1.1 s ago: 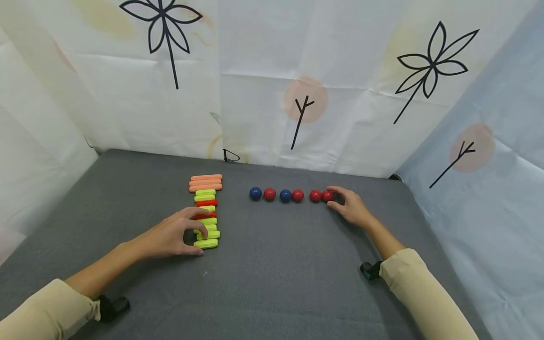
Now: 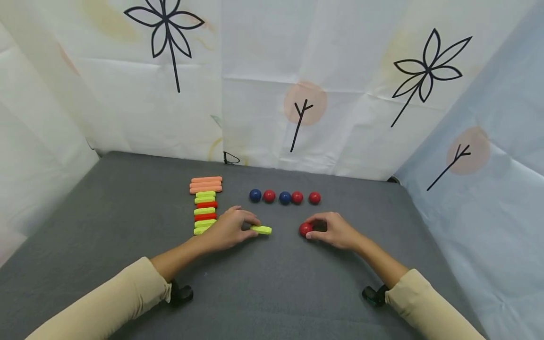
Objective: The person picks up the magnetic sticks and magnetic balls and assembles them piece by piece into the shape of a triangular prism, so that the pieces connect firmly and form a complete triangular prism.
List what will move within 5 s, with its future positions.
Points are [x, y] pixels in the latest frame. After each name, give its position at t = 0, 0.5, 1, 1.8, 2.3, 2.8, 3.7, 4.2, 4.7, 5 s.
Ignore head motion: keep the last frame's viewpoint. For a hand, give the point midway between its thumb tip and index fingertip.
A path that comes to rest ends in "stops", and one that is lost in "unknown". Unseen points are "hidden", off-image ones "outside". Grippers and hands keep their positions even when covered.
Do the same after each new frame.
red magnetic ball: [305, 230] [293, 232] [293, 232] [292, 232] [293, 233] [293, 236] [293, 238] [293, 241] stops
yellow magnetic stick: [261, 230] [277, 231] [276, 229] [276, 229] [276, 229] [278, 228] [280, 227] stops
blue magnetic ball: [255, 195] [255, 195] [255, 196] [255, 218] [262, 224] [264, 220] [269, 217] [271, 216] stops
yellow magnetic stick: [210, 236] [210, 236] [210, 236] [210, 236] hidden hidden [208, 238] [236, 235] [261, 226] [264, 223]
left hand: [257, 233] [275, 232] [258, 192] [255, 217] [261, 223] [243, 222] [204, 243] [232, 240] [259, 230] [262, 228]
right hand: [304, 232] [290, 235] [290, 235] [289, 234] [290, 233] [290, 238] [290, 241] [290, 243] stops

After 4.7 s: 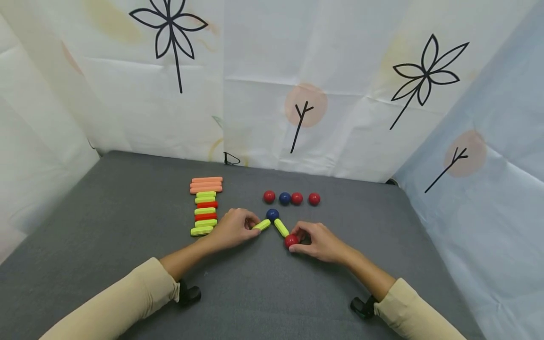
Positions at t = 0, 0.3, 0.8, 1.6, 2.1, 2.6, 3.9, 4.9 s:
yellow magnetic stick: [201, 230] [201, 230] [204, 230] [209, 229] [259, 242] [277, 244] [272, 242] [272, 242]
red magnetic ball: [269, 197] [269, 197] [269, 197] [269, 197] [269, 197] [269, 197] [257, 224] [254, 240]
left hand: [259, 230] [262, 228] [216, 227] [205, 232] [256, 246] [273, 241] [257, 226] [255, 243]
right hand: [288, 244] [289, 245] [289, 246] [289, 245] [288, 246] [289, 246] [289, 246] [282, 232]

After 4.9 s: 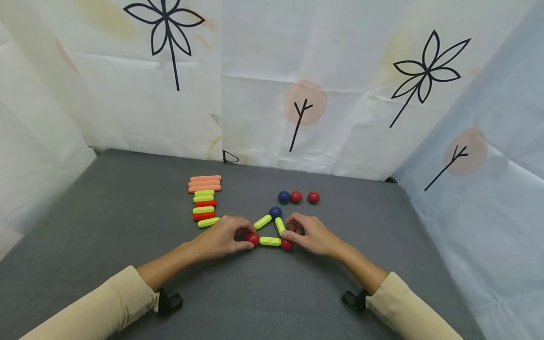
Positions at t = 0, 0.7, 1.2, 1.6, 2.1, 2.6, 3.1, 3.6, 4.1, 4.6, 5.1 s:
yellow magnetic stick: [208, 223] [208, 223] [208, 223] [208, 223] [208, 223] [208, 223] [211, 224] [252, 212] [281, 206] stops
left hand: [254, 243] [253, 242] [254, 243] [254, 242] [257, 241] [223, 221] [207, 228] [250, 215] [279, 209] [254, 205] [204, 209]
right hand: [281, 232] [273, 212] [272, 213] [272, 212] [283, 231] [285, 238] stops

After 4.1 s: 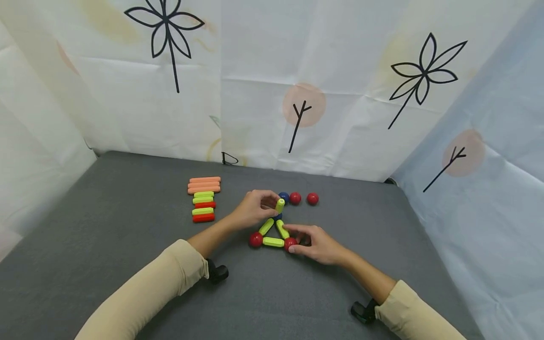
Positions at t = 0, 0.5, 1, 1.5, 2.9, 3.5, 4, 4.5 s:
red magnetic stick: [203, 218] [203, 218] [203, 218] [204, 218] [256, 232] stops
red magnetic ball: [312, 199] [312, 199] [312, 199] [312, 199] [312, 199] [312, 199] [311, 200] [294, 192]
left hand: [278, 209] [253, 206] [203, 210] [204, 221] [255, 239] stops
right hand: [285, 240] [284, 240] [285, 240] [284, 240] [284, 239] [311, 196] [311, 199] [292, 194]

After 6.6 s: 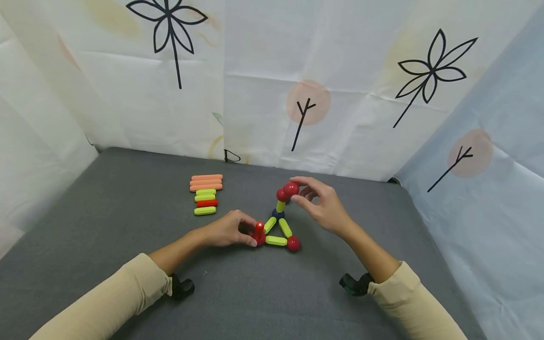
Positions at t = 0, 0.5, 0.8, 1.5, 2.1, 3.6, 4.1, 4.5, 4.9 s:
red magnetic ball: [291, 190] [260, 222] stops
long peach magnetic stick: [206, 187] [206, 187] [206, 187] [206, 187] [206, 187] [238, 194] [270, 208] [273, 213] [274, 215]
left hand: [258, 241] [258, 241] [258, 241] [256, 240] [206, 186] [235, 200] [264, 217] [266, 219] [245, 204]
right hand: [290, 192] [259, 225] [265, 225] [288, 240] stops

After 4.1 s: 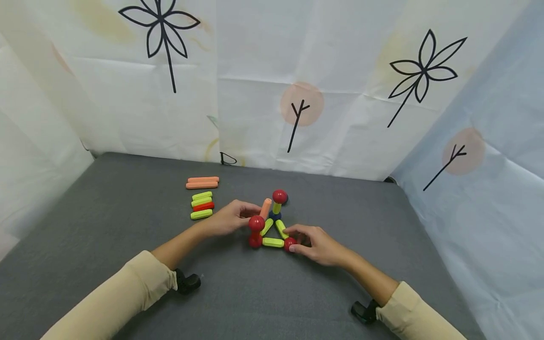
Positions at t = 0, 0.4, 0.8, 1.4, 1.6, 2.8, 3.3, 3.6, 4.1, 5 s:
red magnetic ball: [290, 244] [290, 244] [290, 244] [289, 244] [290, 244] [289, 244] [290, 244] [289, 245] [283, 252] [273, 253]
blue magnetic ball: [275, 216] [275, 216] [275, 216] [275, 216] [275, 216] [275, 216] [275, 216] [275, 216] [286, 222] [293, 227]
red magnetic ball: [255, 242] [255, 242] [255, 242] [255, 242] [255, 242] [255, 242] [255, 242] [256, 242] [256, 230] [260, 222]
yellow magnetic stick: [277, 208] [277, 208] [277, 208] [277, 208] [277, 208] [277, 208] [277, 208] [277, 208] [287, 212] [297, 219]
red magnetic stick: [256, 234] [256, 234] [256, 234] [256, 234] [256, 234] [256, 234] [256, 234] [256, 234] [256, 223] [263, 214]
red magnetic ball: [280, 196] [280, 196] [280, 196] [280, 196] [280, 196] [280, 196] [280, 196] [280, 196] [291, 201] [301, 209]
red magnetic ball: [257, 224] [257, 224] [257, 224] [257, 224] [257, 224] [257, 224] [257, 224] [257, 224] [258, 212] [264, 203]
long peach magnetic stick: [265, 210] [268, 215] [269, 217] [269, 217] [269, 217] [269, 217] [269, 217] [269, 217] [271, 217] [280, 216]
yellow magnetic stick: [201, 214] [201, 214] [202, 214] [202, 214] [207, 216] [268, 208] [270, 209] [270, 209] [275, 205] [283, 205]
left hand: [260, 219] [262, 221] [241, 206] [200, 216] [206, 216] [265, 204] [256, 211] [256, 231] [256, 224] [226, 198]
right hand: [285, 242] [284, 242] [284, 242] [284, 242] [284, 243] [284, 242] [284, 243] [284, 243] [291, 233] [292, 228]

